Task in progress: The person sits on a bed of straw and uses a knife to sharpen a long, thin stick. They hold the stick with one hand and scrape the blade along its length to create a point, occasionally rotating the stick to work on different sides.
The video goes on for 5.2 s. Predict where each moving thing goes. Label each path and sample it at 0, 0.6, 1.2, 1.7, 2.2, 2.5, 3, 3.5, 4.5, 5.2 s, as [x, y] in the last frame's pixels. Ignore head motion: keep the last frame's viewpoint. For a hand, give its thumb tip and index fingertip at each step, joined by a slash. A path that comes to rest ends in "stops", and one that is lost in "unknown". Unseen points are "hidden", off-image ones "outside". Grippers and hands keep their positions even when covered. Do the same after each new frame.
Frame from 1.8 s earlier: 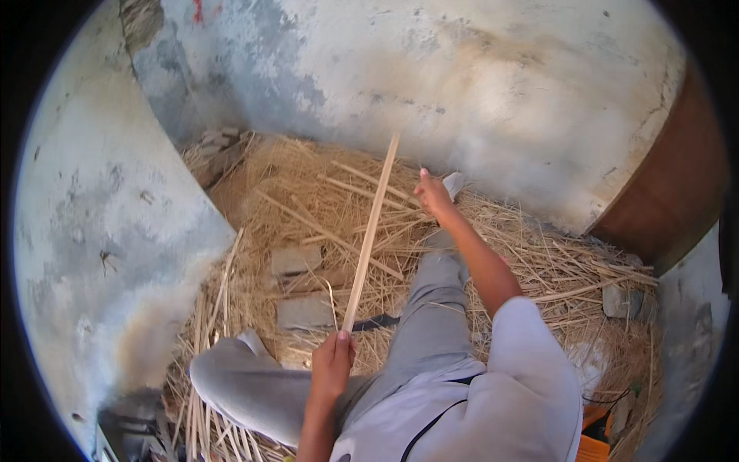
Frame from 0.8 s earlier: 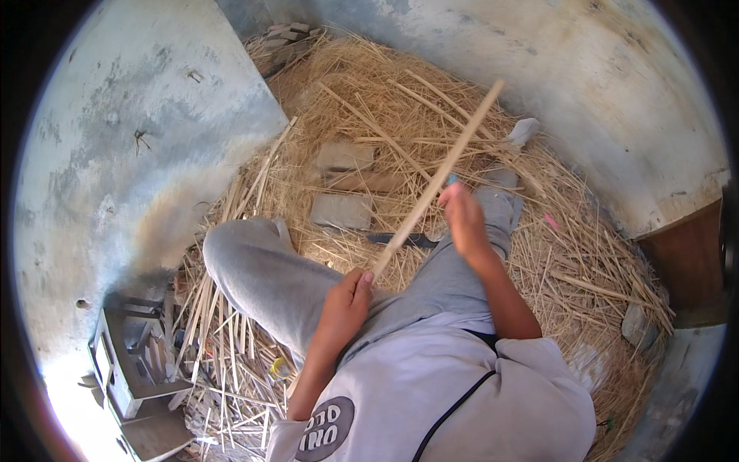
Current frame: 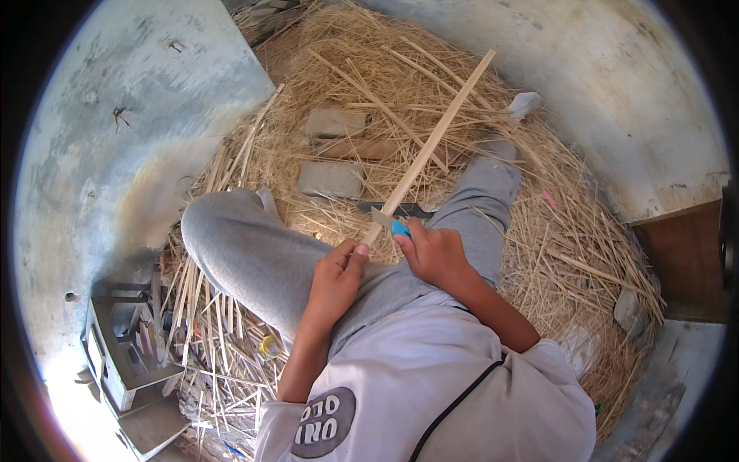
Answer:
shaved flat bamboo strip: [418, 165] [415, 158] [421, 169] [426, 168] [404, 207] [397, 213] [388, 217] [398, 216] [417, 223] [415, 239]
blue utility knife: [400, 229] [504, 186] [401, 237] [412, 227] [485, 197] [393, 240] [400, 225] [415, 213] [509, 127] [555, 115]
left hand: [362, 248]/[364, 263] [353, 260]/[352, 266] [363, 254]/[362, 266] [373, 247]/[369, 258] [370, 252]/[364, 259] [367, 256]/[361, 264] [368, 259]/[361, 270] [370, 258]/[364, 267] [362, 287]/[359, 289] [319, 344]/[316, 343]
right hand: [399, 238]/[415, 234] [490, 189]/[493, 197] [399, 247]/[413, 248] [404, 236]/[428, 234] [491, 196]/[485, 200] [403, 246]/[418, 248] [404, 238]/[425, 230] [416, 235]/[435, 232] [495, 144]/[505, 157] [544, 122]/[545, 142]

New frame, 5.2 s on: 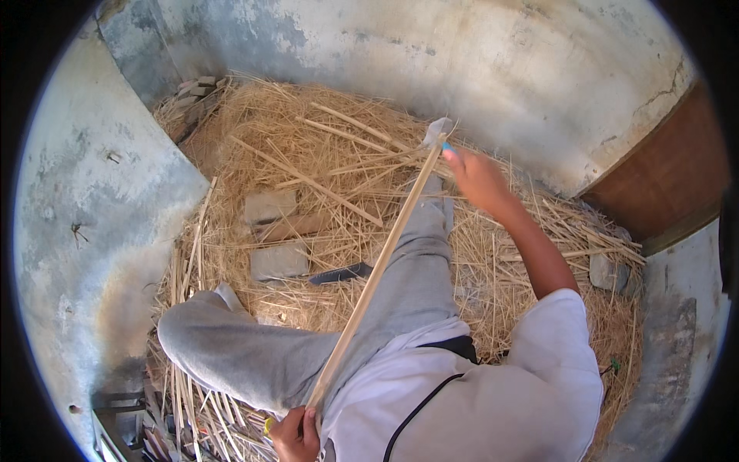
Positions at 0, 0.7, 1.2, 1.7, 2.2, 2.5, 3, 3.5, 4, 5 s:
shaved flat bamboo strip: [365, 298] [348, 297] [287, 279] [216, 235] [220, 243] [219, 237] [153, 292] hidden hidden hidden
blue utility knife: [448, 149] [421, 167] [383, 206] [341, 249] [355, 258] stops
narrow bamboo strip: [308, 180] [308, 180] [308, 180] [308, 180] [302, 181] [292, 174] [293, 177] [226, 155] [175, 169] [236, 213]
left hand: [308, 412]/[305, 412] [303, 425]/[301, 421] [251, 404]/[254, 414] [197, 255]/[191, 266] [213, 260]/[203, 269] [208, 256]/[200, 264] [150, 367]/[137, 350] [235, 247]/[216, 239] [241, 236]/[252, 238] [178, 306]/[178, 306]
right hand: [447, 153]/[456, 169] [420, 175]/[436, 175] [381, 212]/[395, 215] [339, 255]/[347, 246] [358, 226]/[362, 224] [357, 220]/[359, 226] [352, 222]/[357, 229] [306, 241]/[308, 255] [289, 280]/[293, 292] [301, 252]/[301, 265]

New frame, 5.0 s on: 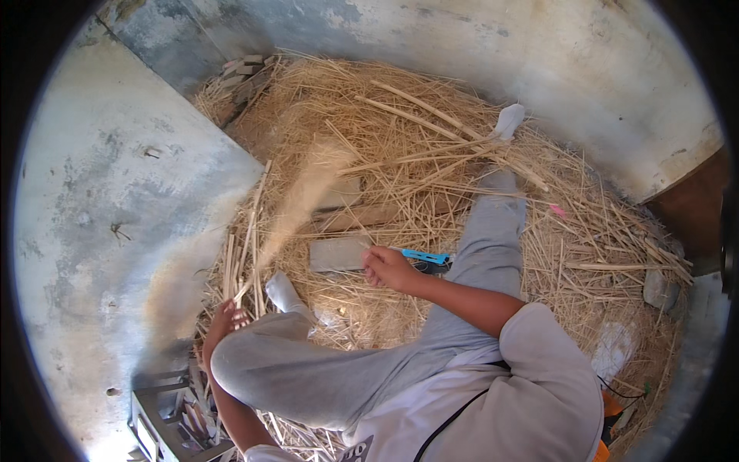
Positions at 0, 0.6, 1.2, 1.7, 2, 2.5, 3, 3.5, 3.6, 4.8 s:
narrow bamboo strip: [294, 214] [384, 224] [362, 239] [269, 278] stops
thick bamboo stick with node: [456, 124] [456, 124] [447, 111] [475, 111] [477, 125] [465, 124] [478, 107] [498, 70] [454, 98] [373, 201]
flat bamboo stick: [427, 125] [427, 125] [427, 125] [441, 113] [458, 141] [455, 147] [454, 136] stops
left hand: [231, 304]/[230, 300] [285, 274]/[271, 263] [263, 306]/[248, 288] [228, 352]/[208, 339] [262, 363]/[247, 352] [270, 355]/[256, 347] [262, 349]/[251, 343] [225, 358]/[201, 348] [240, 317]/[225, 296] [393, 257]/[390, 261]
right hand: [366, 254]/[366, 266] [510, 162]/[514, 160] [539, 177]/[546, 170] [562, 153]/[563, 150] [541, 188]/[546, 186] [533, 179]/[545, 178] [543, 164]/[554, 158] [539, 99]/[545, 88] [497, 115]/[500, 95] [521, 184]/[528, 183]

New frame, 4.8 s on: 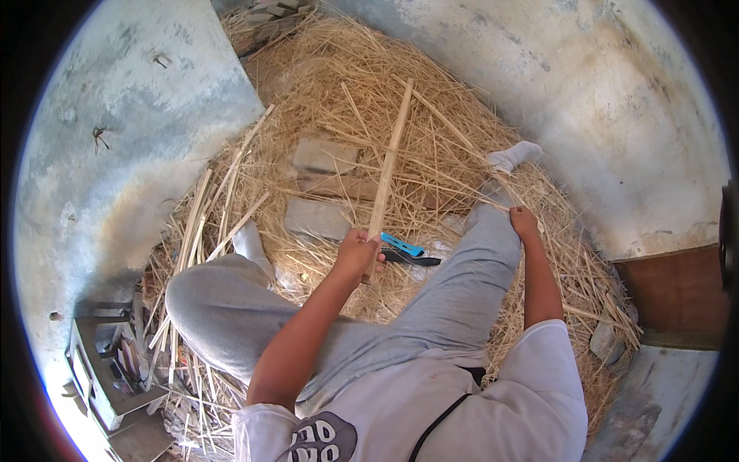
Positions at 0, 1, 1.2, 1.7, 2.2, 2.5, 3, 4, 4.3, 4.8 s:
long black knife: [404, 259] [404, 259] [404, 259] [404, 259] [404, 259] [404, 259] [379, 255] [411, 211] [412, 207] [418, 205]
thick bamboo stick with node: [387, 176] [385, 162] [393, 160] [384, 153] [312, 110] [271, 129] [252, 137] [317, 172] [314, 191] [255, 273]
flat bamboo stick: [461, 136] [457, 135] [461, 134] [454, 128] [417, 54] [412, 99] stops
left hand: [378, 237]/[373, 239] [373, 231]/[368, 236] [377, 230]/[371, 235] [370, 222]/[366, 229] [314, 203]/[313, 208] [282, 203]/[284, 209] [265, 206]/[267, 210] [291, 255]/[294, 237] [262, 288]/[260, 257] [227, 395]/[210, 354]
right hand: [512, 207]/[518, 209] [508, 203]/[525, 200] [505, 203]/[521, 200] [502, 198]/[516, 199] [446, 113]/[464, 106] [402, 214]/[406, 213] [422, 262]/[428, 256] [415, 224]/[424, 226] [417, 218]/[425, 220] [418, 216]/[424, 221]

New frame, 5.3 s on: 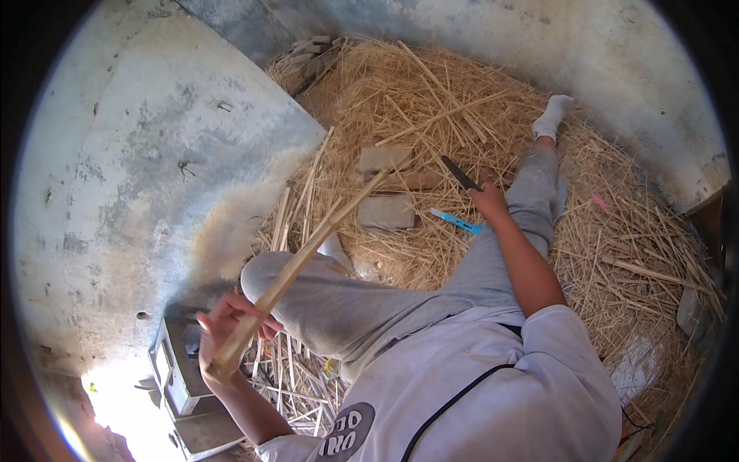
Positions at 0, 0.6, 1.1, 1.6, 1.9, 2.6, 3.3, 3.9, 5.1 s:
long black knife: [463, 177] [459, 178] [403, 144] [384, 225] [371, 209] [383, 209] [394, 210] [404, 197] [411, 190]
thick bamboo stick with node: [306, 252] [270, 227] [224, 220] [224, 189] [223, 192] [230, 190] [236, 165] [243, 163] [267, 174]
left hand: [193, 317]/[251, 310] [145, 302]/[183, 282] [106, 226]/[127, 215] [116, 172]/[126, 162] [116, 173]/[128, 168] [123, 184]/[133, 179] [133, 142]/[148, 137] [137, 140]/[144, 135] [158, 166]/[172, 161]
right hand: [470, 189]/[479, 195] [470, 192]/[478, 199] [437, 173]/[445, 178] [402, 246]/[412, 245] [383, 220]/[393, 230] [399, 229]/[412, 235] [410, 239]/[421, 241] [414, 222]/[421, 218] [419, 211]/[430, 233]

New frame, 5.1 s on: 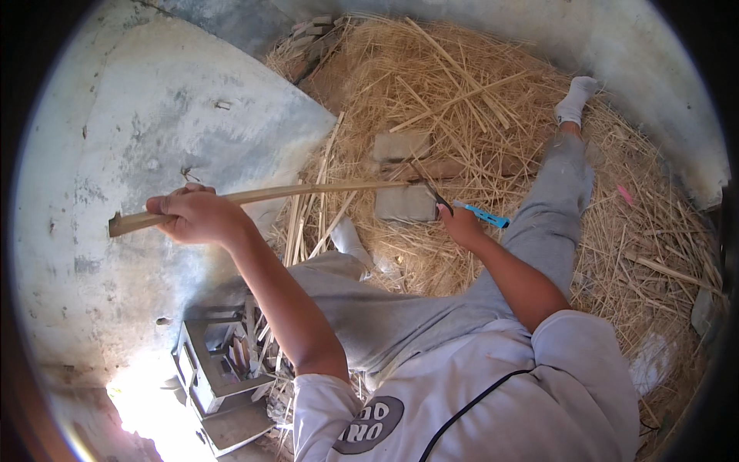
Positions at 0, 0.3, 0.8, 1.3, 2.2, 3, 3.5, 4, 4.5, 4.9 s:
long black knife: [433, 191] [442, 184] [426, 191] [428, 194] [427, 193] [428, 192] [377, 198] [425, 195] [433, 193] [407, 198]
thick bamboo stick with node: [271, 193] [279, 202] [276, 208] [268, 206] [265, 222] stops
left hand: [147, 206]/[162, 195] [129, 244]/[153, 226] [135, 247]/[161, 233] [135, 239]/[160, 222] [140, 270]/[174, 258] [139, 270]/[175, 258] [141, 269]/[178, 263] [144, 277]/[173, 260] [150, 275]/[168, 256] [148, 292]/[171, 265]
right hand: [441, 205]/[452, 227] [444, 198]/[453, 218] [429, 203]/[439, 213] [438, 212]/[450, 219] [437, 213]/[449, 224] [435, 207]/[444, 223] [410, 219]/[424, 220] [427, 210]/[435, 224] [441, 213]/[450, 223] [414, 216]/[425, 225]

